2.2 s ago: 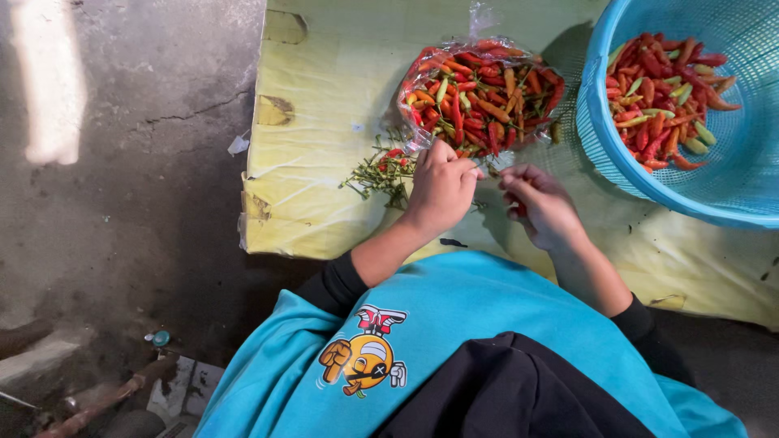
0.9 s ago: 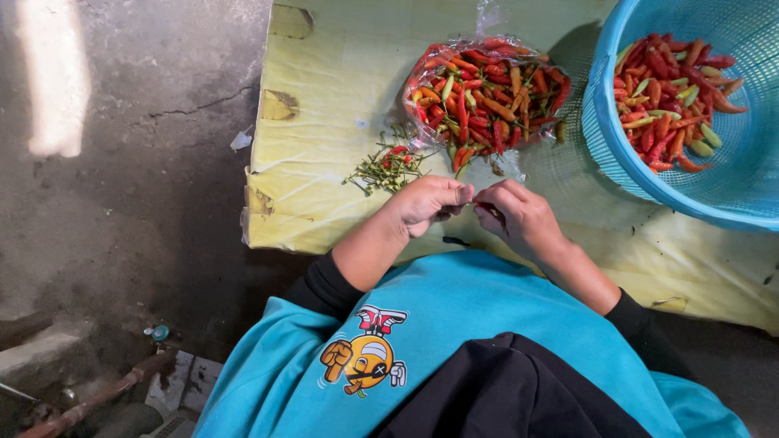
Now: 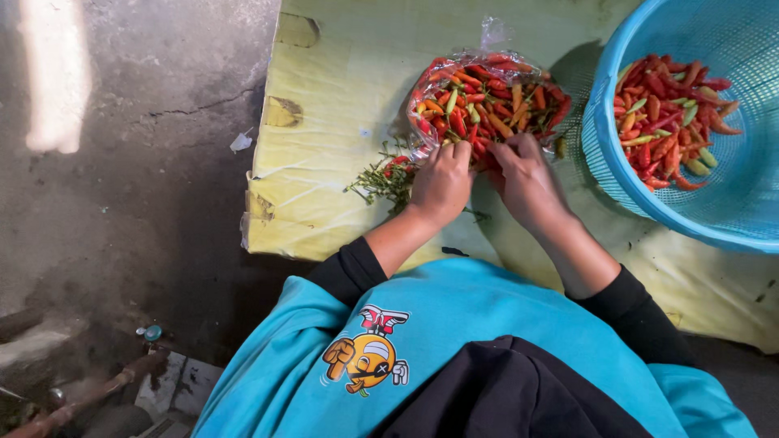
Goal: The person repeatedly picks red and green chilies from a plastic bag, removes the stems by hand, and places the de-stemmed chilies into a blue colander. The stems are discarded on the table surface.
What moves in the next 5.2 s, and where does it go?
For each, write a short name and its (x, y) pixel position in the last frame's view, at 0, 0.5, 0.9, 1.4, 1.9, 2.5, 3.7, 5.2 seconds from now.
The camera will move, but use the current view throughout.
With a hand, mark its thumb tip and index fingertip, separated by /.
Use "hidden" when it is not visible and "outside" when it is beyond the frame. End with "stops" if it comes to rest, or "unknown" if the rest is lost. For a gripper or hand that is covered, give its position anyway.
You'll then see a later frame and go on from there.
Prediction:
small red chili: hidden (495, 174) (498, 169) (476, 164) (497, 189) (497, 184) (507, 201) (558, 178)
left hand: (471, 172)/(465, 155) (474, 179)/(477, 169) (483, 181)/(485, 169) (478, 172)/(480, 171) (486, 184)/(483, 179) (494, 194)/(493, 196) (487, 180)/(489, 183) (456, 157)/(459, 157)
right hand: (494, 175)/(488, 144) (514, 185)/(514, 172) (516, 173)/(516, 168) (502, 188)/(504, 180) (497, 196)/(502, 185) (523, 187)/(512, 186) (492, 208)/(499, 195) (540, 183)/(540, 174)

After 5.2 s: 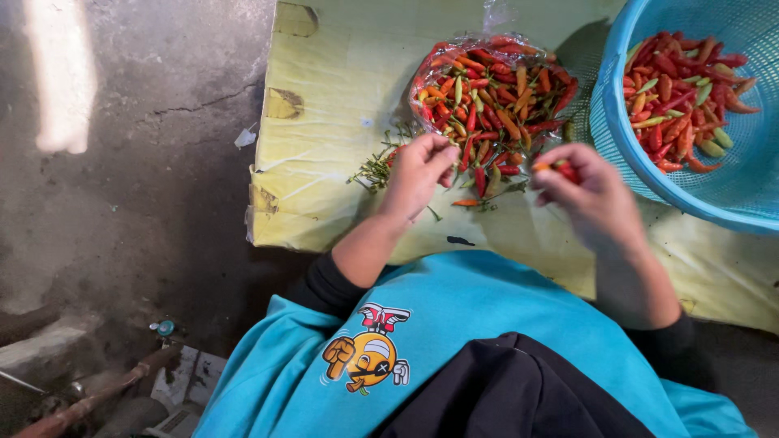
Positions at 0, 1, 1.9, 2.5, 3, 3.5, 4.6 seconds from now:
handful of red and orange chilies: hidden hidden hidden (504, 181) (531, 179) (529, 183) (519, 187)
left hand: (455, 149)/(458, 149) (471, 174)/(468, 171) (476, 168)/(478, 171) (471, 185)/(468, 178) (491, 184)/(495, 177) (490, 186)/(490, 182) (479, 169)/(480, 175)
right hand: (542, 175)/(542, 166) (500, 175)/(510, 164) (520, 175)/(519, 158) (499, 184)/(500, 168) (519, 164)/(518, 156) (514, 167)/(514, 163) (500, 181)/(498, 177)

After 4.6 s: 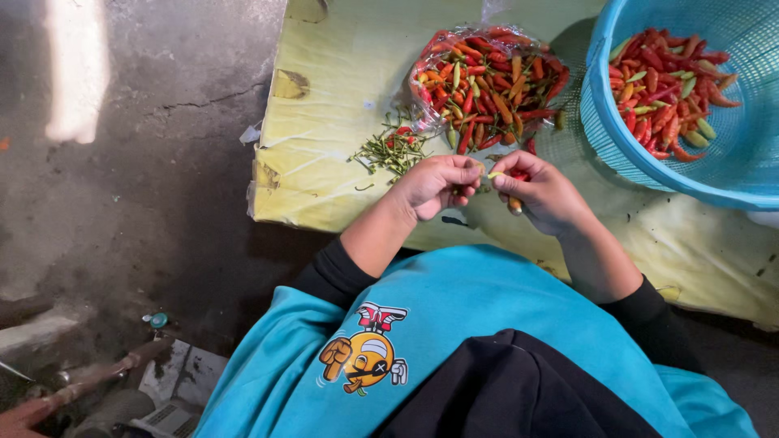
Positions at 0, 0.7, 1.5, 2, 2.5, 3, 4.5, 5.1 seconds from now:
slim orange chili: (461, 199) (461, 199) (469, 193) (465, 195) (470, 175) (544, 167) hidden hidden
pile of green chili stems: (389, 150) (389, 150) (389, 150) (389, 150) (389, 150) (389, 150) (439, 171) (398, 169)
left hand: (476, 167)/(478, 174) (453, 166)/(455, 156) (472, 172)/(476, 164) (472, 170)/(472, 172) (470, 157)/(471, 158) (457, 162)/(456, 163) (445, 202)/(445, 147) (449, 181)/(453, 173)
right hand: (497, 180)/(495, 176) (534, 152)/(541, 144) (488, 178)/(479, 176) (485, 175)/(482, 174) (477, 178)/(478, 173) (520, 172)/(522, 162) (457, 189)/(456, 171) (452, 191)/(461, 176)

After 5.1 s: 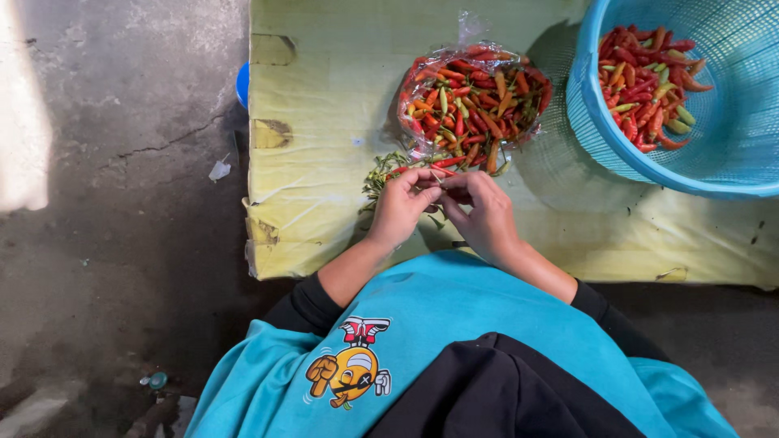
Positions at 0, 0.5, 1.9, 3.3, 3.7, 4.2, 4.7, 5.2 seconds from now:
handful of orange and red chilies: hidden hidden (509, 154) (495, 170) (497, 170) (480, 199) (473, 196) hidden
left hand: (437, 189)/(440, 180) (431, 211)/(431, 211) (466, 178)/(467, 171) (471, 175)/(472, 175) (469, 183)/(470, 174) (465, 174)/(467, 174) (452, 171)/(456, 176) (438, 156)/(442, 159)
right hand: (441, 197)/(448, 183) (454, 224)/(448, 211) (496, 162)/(490, 164) (506, 147)/(491, 159) (487, 168)/(489, 167) (470, 197)/(466, 197) (470, 208)/(464, 189) (476, 187)/(462, 161)

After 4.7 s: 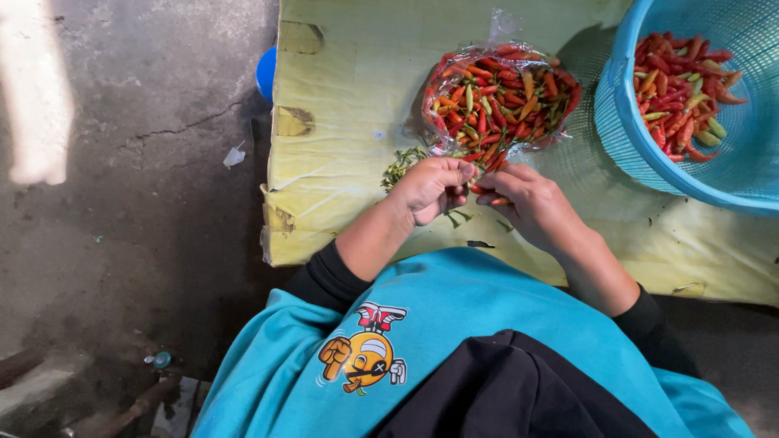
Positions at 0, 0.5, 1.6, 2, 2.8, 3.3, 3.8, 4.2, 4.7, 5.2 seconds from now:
handful of orange and red chilies: (491, 193) hidden (553, 149) (674, 75) hidden hidden hidden hidden hidden hidden
plump orange chili: hidden hidden hidden hidden (511, 169) (491, 174) (486, 171) (494, 166) (497, 174) (502, 185)
left hand: (469, 167)/(472, 173) (456, 152)/(460, 155) (436, 154)/(440, 153) (429, 165)/(420, 149) (479, 180)/(474, 177) (486, 182)/(488, 172) (488, 176)/(493, 166) (490, 176)/(493, 168) (489, 182)/(496, 176) (491, 197)/(489, 193)
right hand: (487, 205)/(482, 185) (495, 184)/(482, 157) (555, 158)/(555, 150) (650, 127)/(671, 111) (502, 176)/(507, 170) (498, 180)/(501, 165) (497, 178)/(498, 167) (502, 177)/(506, 168) (508, 182)/(511, 175) (508, 186)/(498, 178)

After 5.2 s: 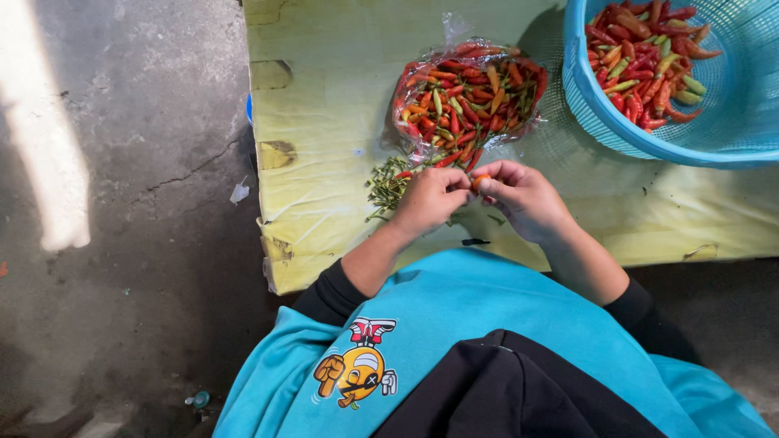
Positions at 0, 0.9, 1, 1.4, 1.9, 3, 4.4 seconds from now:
plump orange chili: (480, 183) (469, 186) (465, 189) (530, 144) hidden hidden hidden
left hand: (471, 195)/(469, 192) (463, 171)/(461, 168) (460, 173)/(460, 170) (436, 176)/(437, 176) (427, 152)/(435, 136) (462, 173)/(472, 158) (491, 153)/(489, 138)
right hand: (485, 182)/(476, 176) (471, 194)/(465, 194) (468, 198)/(465, 196) (538, 153)/(536, 142) (457, 131)/(452, 99) (486, 176)/(485, 139) (523, 150)/(511, 139)

